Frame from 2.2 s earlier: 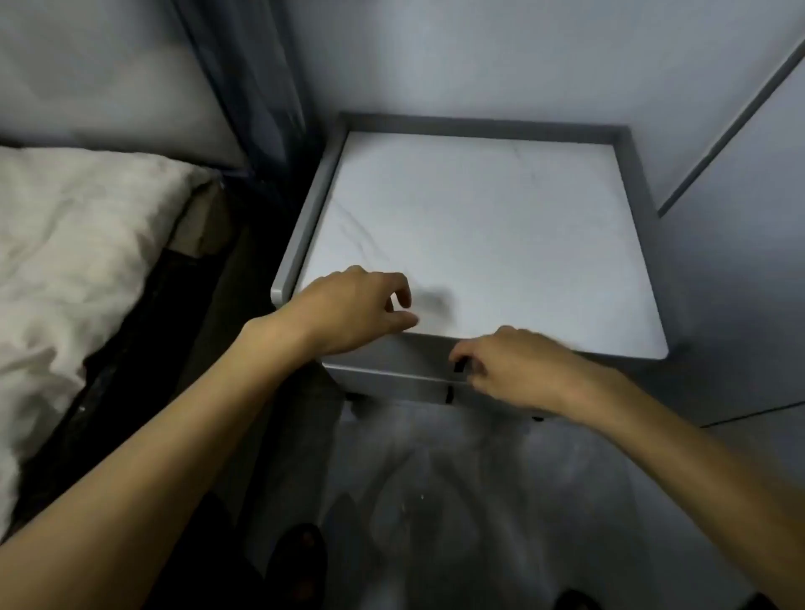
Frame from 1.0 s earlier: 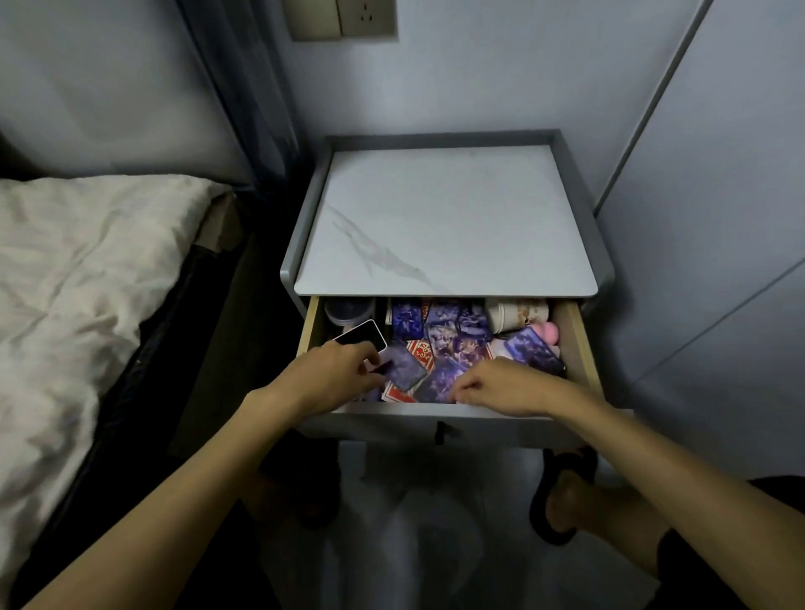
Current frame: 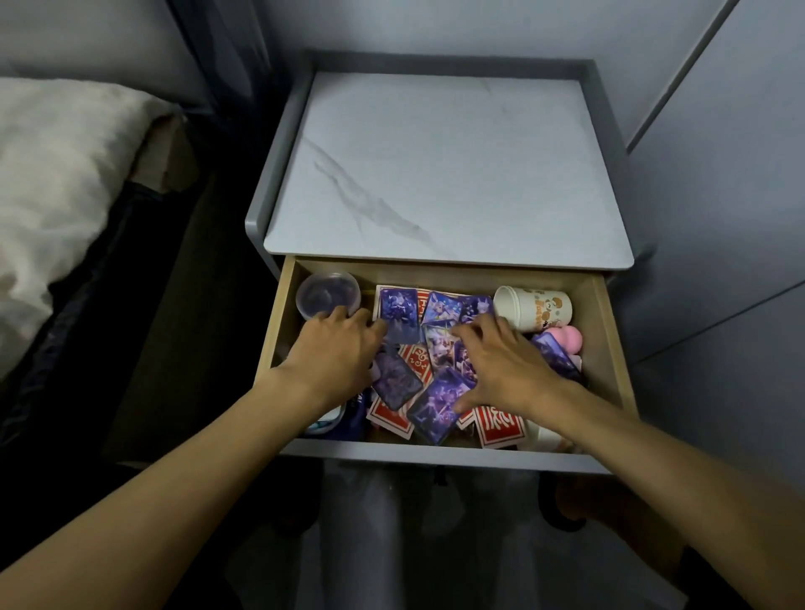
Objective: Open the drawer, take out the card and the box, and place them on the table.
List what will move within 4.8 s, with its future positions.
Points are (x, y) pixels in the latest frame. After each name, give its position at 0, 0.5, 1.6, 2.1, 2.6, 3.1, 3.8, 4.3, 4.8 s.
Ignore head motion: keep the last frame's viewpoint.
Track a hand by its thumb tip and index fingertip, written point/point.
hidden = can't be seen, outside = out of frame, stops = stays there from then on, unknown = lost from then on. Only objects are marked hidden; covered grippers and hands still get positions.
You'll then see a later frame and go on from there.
white box with black top: (336, 360) (324, 405) (294, 189) (355, 90) (346, 97) stops
purple picture cards (first bunch): (447, 384) (448, 372) (392, 213) (370, 205) stops
purple picture cards (second bunch): (395, 376) (395, 376) (395, 376) (395, 376) (395, 376) (395, 376) (397, 380) (405, 346) (414, 355)
purple picture cards (third bunch): (555, 353) (555, 353) (555, 353) (555, 353) (555, 353) (555, 353) (530, 347) (445, 321) (449, 323)
left hand: (387, 358)/(387, 317) (384, 375)/(377, 321) (294, 111)/(289, 154) (330, 73)/(310, 94) (376, 178)/(346, 141) (386, 226)/(388, 179) (396, 368)/(403, 313) (402, 330)/(409, 296) (406, 333)/(411, 282)
right hand: (451, 410)/(452, 323) (451, 374)/(445, 308) (396, 183)/(418, 163) (390, 104)/(378, 97) (372, 97)/(375, 102) (464, 231)/(455, 229) (525, 367)/(525, 317) (443, 322)/(473, 294) (437, 332)/(477, 289)

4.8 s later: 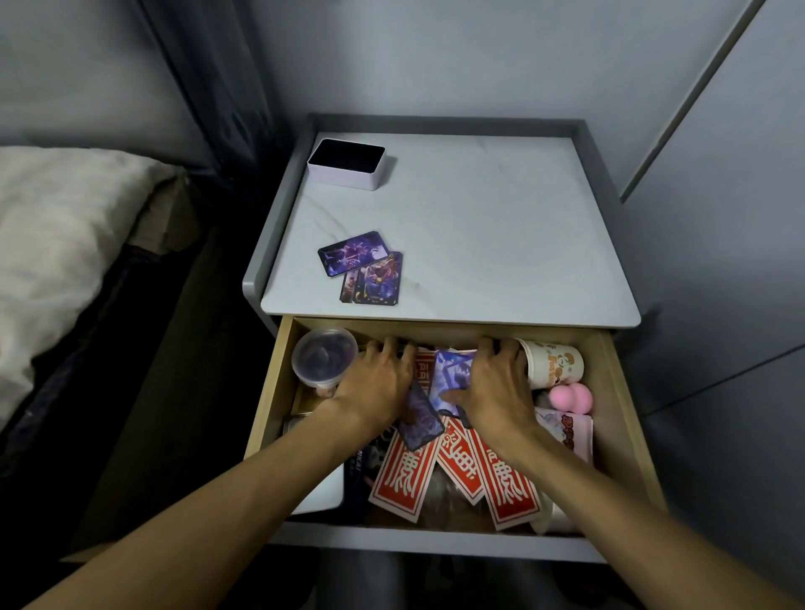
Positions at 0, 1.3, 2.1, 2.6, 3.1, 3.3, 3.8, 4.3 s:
purple picture cards (second bunch): (416, 415) (417, 425) (322, 244) (338, 229) (325, 244) stops
purple picture cards (third bunch): (452, 381) (500, 390) (447, 256) (435, 238) (443, 244) stops
bunch of red paper banners: (459, 459) (459, 459) (459, 459) (459, 459) (462, 430) (460, 420) (462, 413) (453, 412)
left hand: (407, 393)/(412, 339) (414, 394)/(422, 385) (327, 233)/(321, 245) (329, 248)/(310, 211) (443, 422)/(407, 373) (443, 413)/(400, 363) (450, 404)/(420, 374) (448, 413)/(442, 386)
right hand: (439, 392)/(480, 345) (506, 374)/(508, 344) (435, 221)/(440, 204) (430, 264)/(429, 247) (450, 406)/(443, 343) (454, 392)/(456, 335) (459, 422)/(479, 359) (452, 401)/(466, 351)

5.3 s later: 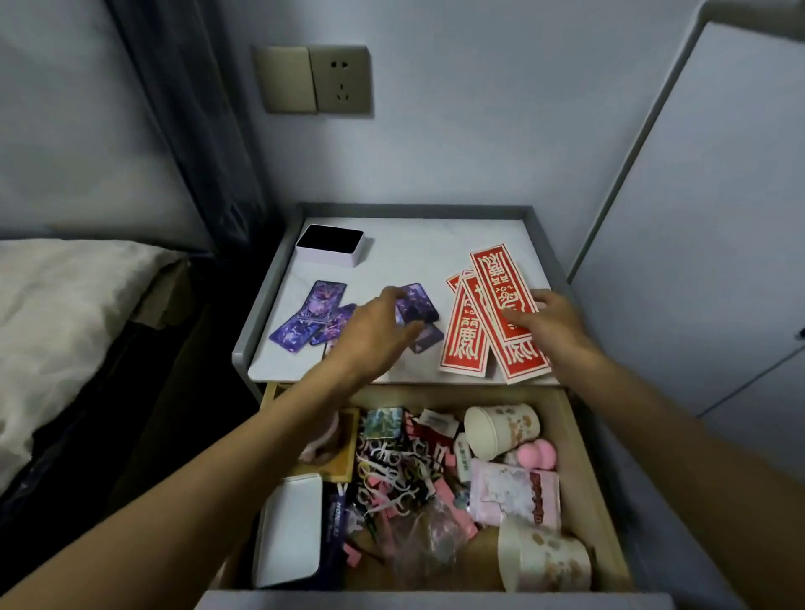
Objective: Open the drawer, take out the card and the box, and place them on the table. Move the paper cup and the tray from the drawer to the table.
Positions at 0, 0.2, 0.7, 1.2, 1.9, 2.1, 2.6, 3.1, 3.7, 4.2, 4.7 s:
bunch of red paper banners: (494, 314) (502, 312) (507, 297) stops
paper cup with orange cartoon print: (502, 429) (502, 429) (502, 429) (502, 429) (501, 431) (510, 426) (457, 423) (402, 243) (439, 208) (400, 205) (356, 206)
paper cup with paw print pattern: (543, 556) (543, 556) (543, 556) (542, 555) (549, 486) (550, 468) (514, 460) (502, 306) (486, 228) (473, 211) (481, 212)
shallow metal tin tray: (288, 531) (288, 531) (288, 531) (285, 550) (458, 482) (485, 475) (429, 472) (401, 302) (433, 245) stops
left hand: (425, 320)/(409, 291) (423, 364)/(414, 321) (362, 471)/(399, 457) (313, 495)/(349, 473) (450, 457)/(470, 428) (476, 454)/(505, 427) (419, 444)/(446, 416) (383, 286)/(397, 250) (427, 231)/(436, 210) (390, 202)/(393, 194) (350, 207)/(343, 193)
right hand: (503, 303)/(513, 293) (509, 302)/(530, 282) (447, 501)/(430, 486) (500, 574)/(492, 534) (531, 503)/(513, 437) (538, 487)/(528, 421) (497, 482)/(484, 404) (477, 321)/(500, 243) (481, 248)/(471, 200) (464, 233)/(459, 183) (479, 232)/(477, 185)

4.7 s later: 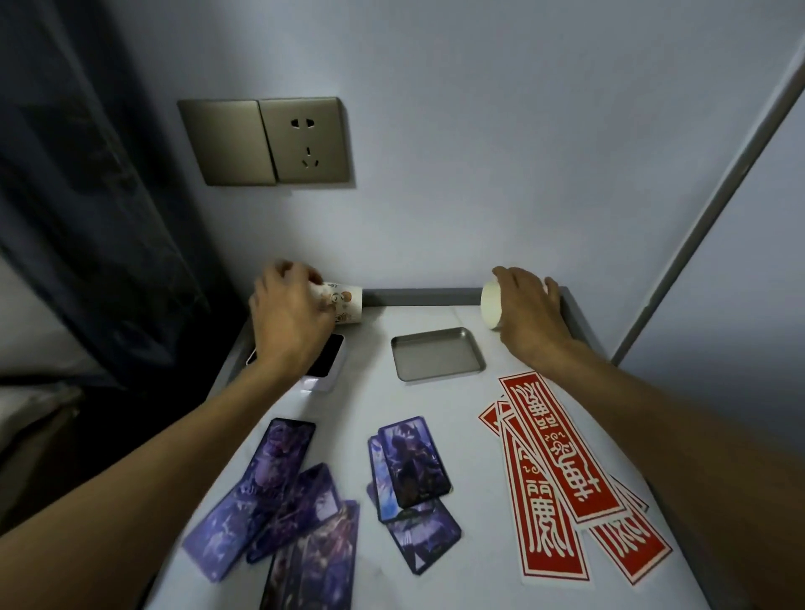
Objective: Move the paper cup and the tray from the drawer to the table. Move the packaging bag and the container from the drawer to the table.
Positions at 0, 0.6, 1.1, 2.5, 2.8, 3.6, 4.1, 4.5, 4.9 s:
shallow metal tin tray: (436, 353) (483, 363) (490, 355) (479, 356) stops
pink packaging bag: hidden hidden hidden outside outside outside (347, 472) (388, 378) (405, 363)
pink gourd-shaped sponge: outside outside outside hidden hidden outside (503, 476) (477, 358) (427, 311)
round white patterned badge: hidden hidden hidden outside outside outside (494, 511) (491, 490) (491, 490)
left hand: (326, 306)/(316, 286) (479, 390)/(466, 350) (483, 387)/(465, 342) outside outside outside (306, 490)/(303, 473) (360, 366)/(352, 351) (396, 373)/(377, 338)
right hand: (504, 330)/(498, 268) (525, 351)/(507, 315) (530, 376)/(516, 351) outside outside outside (466, 517)/(483, 490) (464, 380)/(465, 339) (442, 324)/(427, 301)

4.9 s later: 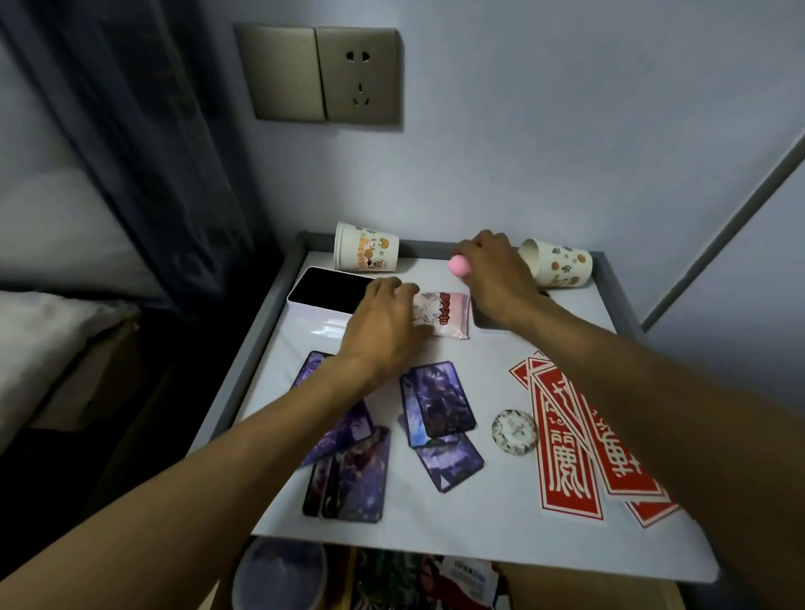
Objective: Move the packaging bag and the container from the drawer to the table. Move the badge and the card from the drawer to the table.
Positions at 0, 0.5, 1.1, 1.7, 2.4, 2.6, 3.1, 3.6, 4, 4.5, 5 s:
pink packaging bag: (434, 314) (443, 331) stops
clear round lidded container: (280, 576) (280, 576) (294, 576) (287, 585) (393, 445) (409, 382) (427, 291) (423, 305) (414, 310) stops
yellow wooden tray: (337, 579) (337, 579) (337, 579) (327, 598) (543, 426) (562, 365) (559, 370) (581, 390) (574, 390) stops
small green picture card: (385, 577) (385, 577) (385, 577) (385, 577) (385, 577) (385, 577) (385, 577) (385, 577) (385, 577) (388, 605) outside
left hand: (430, 320)/(412, 286) (376, 372)/(376, 344) outside/(284, 555) outside/(278, 545) (427, 491)/(377, 383) (438, 398)/(399, 326) (452, 308)/(426, 261) (419, 363)/(412, 301) outside outside outside
right hand: (476, 278)/(462, 255) (465, 352)/(445, 340) outside/(358, 595) (329, 609)/(335, 577) (624, 463)/(624, 433) (626, 408)/(634, 386) (597, 428)/(590, 399) (548, 485)/(544, 448) outside/(363, 577) (414, 602)/(361, 558) outside

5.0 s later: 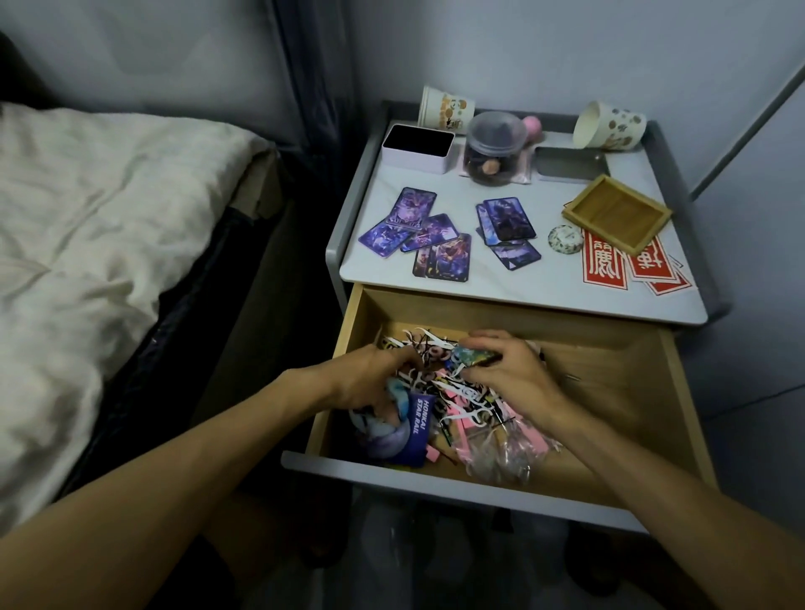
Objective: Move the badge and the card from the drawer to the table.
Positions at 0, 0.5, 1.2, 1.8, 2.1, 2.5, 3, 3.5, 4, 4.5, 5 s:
round white patterned badge: (376, 379) (376, 379) (376, 379) (376, 379) (376, 379) (425, 350) (489, 313) (564, 270) (558, 268) stops
small green picture card: (468, 360) (482, 382) (407, 317) (384, 303) (354, 282) (330, 273) (360, 270) (445, 229) (462, 200) (495, 191) (634, 165)
round blue character badge: (380, 413) (381, 430) (358, 354) (342, 339) (320, 322) (293, 315) (323, 311) (426, 273) (447, 237) (478, 221) (560, 176)
blue backing card with badge: (404, 428) (406, 439) (385, 375) (358, 361) (336, 340) (308, 331) (346, 326) (459, 277) (479, 243) (509, 228) (619, 185)
small red and white packet: (518, 351) (518, 351) (518, 351) (502, 346) (446, 355) (426, 356) (400, 358) (583, 245) (565, 196) (559, 198) (553, 200)
left hand: (395, 414)/(422, 362) (399, 437)/(415, 408) (385, 326)/(382, 334) (371, 305)/(355, 310) (343, 284)/(328, 290) (316, 273)/(300, 286) (354, 270)/(335, 289) (444, 235)/(437, 258) (461, 203)/(453, 222) (492, 193)/(487, 208) (568, 152)/(563, 165)
right hand: (463, 370)/(457, 342) (470, 402)/(476, 359) (401, 307)/(390, 301) (518, 353)/(511, 332) (450, 361)/(446, 352) (375, 381)/(367, 373) (407, 367)/(404, 351) (562, 254)/(572, 241) (561, 193)/(555, 197) (515, 176)/(506, 185) (649, 155)/(638, 169)

